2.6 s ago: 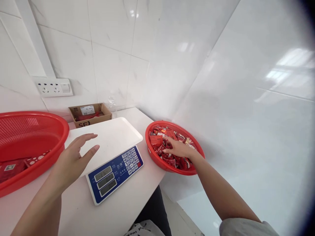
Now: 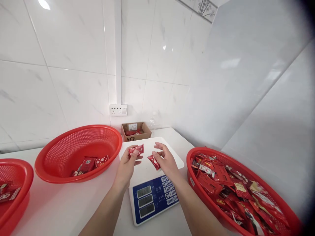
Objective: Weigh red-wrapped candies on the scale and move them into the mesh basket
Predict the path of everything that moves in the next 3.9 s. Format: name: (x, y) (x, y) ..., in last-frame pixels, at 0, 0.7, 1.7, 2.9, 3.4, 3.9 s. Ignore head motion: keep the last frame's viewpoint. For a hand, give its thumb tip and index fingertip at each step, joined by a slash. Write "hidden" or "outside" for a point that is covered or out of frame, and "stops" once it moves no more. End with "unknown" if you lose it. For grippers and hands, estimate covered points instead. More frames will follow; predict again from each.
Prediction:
red candy with white dots: (136, 150) (144, 159) (152, 161) (153, 166) stops
red candy with white pattern: (154, 161) (158, 152) (153, 150) stops
small red candy: hidden (140, 171) (143, 156) (147, 156) (151, 158) (151, 158)
left hand: (138, 148)/(138, 148) (146, 156)/(143, 160) (144, 167)/(147, 160) (142, 156)/(142, 157) (148, 160)/(145, 160) (149, 161)/(146, 159)
right hand: (154, 151)/(154, 144) (153, 156)/(150, 148) (157, 163)/(148, 156) (194, 181)/(187, 173) (221, 192)/(215, 190) (216, 200)/(215, 194)

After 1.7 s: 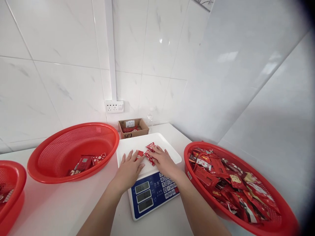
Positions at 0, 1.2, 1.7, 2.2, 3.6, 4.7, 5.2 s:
large red packet with wedding couple print: hidden hidden hidden hidden (259, 179) (140, 150) (130, 151)
small red candy: (141, 153) (144, 153) (148, 154) stops
red packet with yellow lettering: hidden hidden hidden hidden (246, 179) (145, 139) (142, 147)
small red candy with white label: hidden hidden hidden hidden (263, 174) (195, 135) (213, 140)
left hand: (142, 164)/(145, 156) (139, 153)/(139, 154) (145, 157)/(143, 156) (146, 158)/(143, 156) (147, 158)/(144, 156) (141, 137)/(139, 139) (135, 141)/(125, 146)
right hand: (155, 159)/(146, 153) (192, 176)/(185, 168) (218, 185)/(212, 183) (213, 193)/(212, 187) (253, 168)/(257, 169) (196, 134)/(201, 134) (213, 140)/(218, 140)

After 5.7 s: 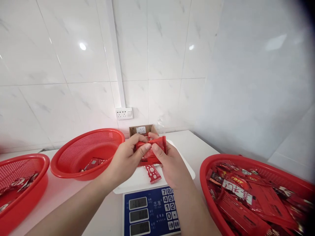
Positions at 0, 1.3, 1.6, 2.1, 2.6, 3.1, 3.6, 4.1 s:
large red packet with wedding couple print: (154, 148) (190, 144) (192, 143) (189, 143) (150, 154) (113, 140) (122, 144) (159, 139)
red candy with white dots: (153, 173) (153, 173) (153, 173) (153, 175) (147, 175) stops
small red candy with white label: hidden hidden hidden hidden hidden (146, 146) (136, 160) (140, 161)
left hand: (149, 141)/(148, 145) (155, 170)/(151, 156) (163, 165)/(157, 151) (159, 162)/(155, 149) (148, 156)/(151, 147) (109, 140)/(110, 140) (119, 145)/(121, 141) (146, 163)/(148, 152)
right hand: (153, 142)/(150, 134) (195, 137)/(189, 128) (197, 136)/(192, 127) (194, 136)/(188, 126) (148, 146)/(144, 141) (147, 149)/(145, 136) (144, 147)/(142, 140) (165, 138)/(166, 133)

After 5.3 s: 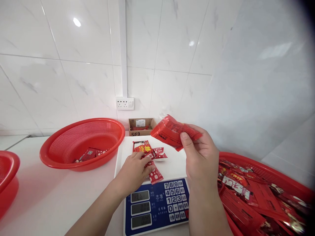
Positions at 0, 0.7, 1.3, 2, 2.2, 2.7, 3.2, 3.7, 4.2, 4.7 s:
large red packet with wedding couple print: (174, 133) (173, 134) (172, 135) (166, 137) (164, 138) (153, 145) (154, 139) (142, 143) (141, 150) (143, 147)
left hand: (153, 165)/(154, 164) (150, 159)/(151, 164) (154, 170)/(154, 165) (141, 166)/(148, 168) (143, 162)/(147, 162) (150, 156)/(151, 144) (138, 141)/(134, 134) (134, 141)/(126, 127) (137, 142)/(141, 138) (145, 147)/(144, 153)
right hand: (182, 132)/(183, 125) (181, 133)/(182, 126) (179, 133)/(180, 127) (173, 135)/(174, 128) (171, 136)/(171, 129) (161, 138)/(159, 135) (156, 141)/(153, 140) (166, 136)/(160, 128) (146, 150)/(145, 150) (149, 147)/(144, 146)

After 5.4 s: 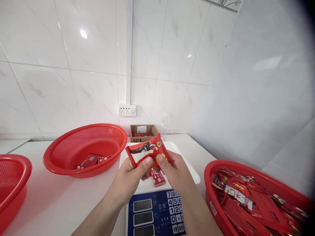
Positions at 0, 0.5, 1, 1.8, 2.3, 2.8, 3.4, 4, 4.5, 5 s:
large red packet with wedding couple print: (149, 153) (149, 151) (151, 153) (153, 151) (148, 148) (148, 147) (150, 147) (149, 154) (147, 159) (153, 156)
left hand: (151, 155)/(149, 167) (155, 160)/(154, 165) (151, 155)/(151, 152) (150, 153)/(151, 149) (148, 152)/(150, 147) (150, 154)/(153, 157) (153, 155)/(154, 154) (154, 160)/(154, 148) (148, 155)/(151, 149) (160, 163)/(159, 153)
right hand: (155, 152)/(152, 168) (155, 153)/(151, 162) (158, 150)/(157, 155) (153, 154)/(147, 147) (149, 157)/(144, 159) (149, 159)/(142, 155) (156, 154)/(151, 161) (153, 156)/(150, 152) (152, 159)/(150, 157) (160, 149)/(157, 150)

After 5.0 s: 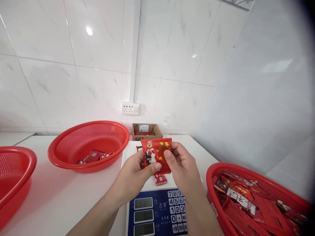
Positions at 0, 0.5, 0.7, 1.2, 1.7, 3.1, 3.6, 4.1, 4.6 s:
large red packet with wedding couple print: (157, 155) (152, 148) (149, 147) (152, 148) (150, 151) (151, 155) (158, 162) (150, 147) (152, 149)
left hand: (164, 161)/(163, 152) (158, 156)/(159, 148) (153, 152)/(156, 146) (153, 151)/(155, 145) (152, 150)/(156, 143) (151, 151)/(155, 147) (162, 161)/(163, 156) (155, 154)/(158, 149) (160, 158)/(163, 163)
right hand: (164, 148)/(161, 149) (158, 153)/(159, 163) (157, 153)/(155, 159) (156, 154)/(153, 160) (157, 153)/(152, 159) (154, 155)/(153, 160) (162, 150)/(159, 158) (160, 151)/(161, 162) (159, 153)/(154, 163)

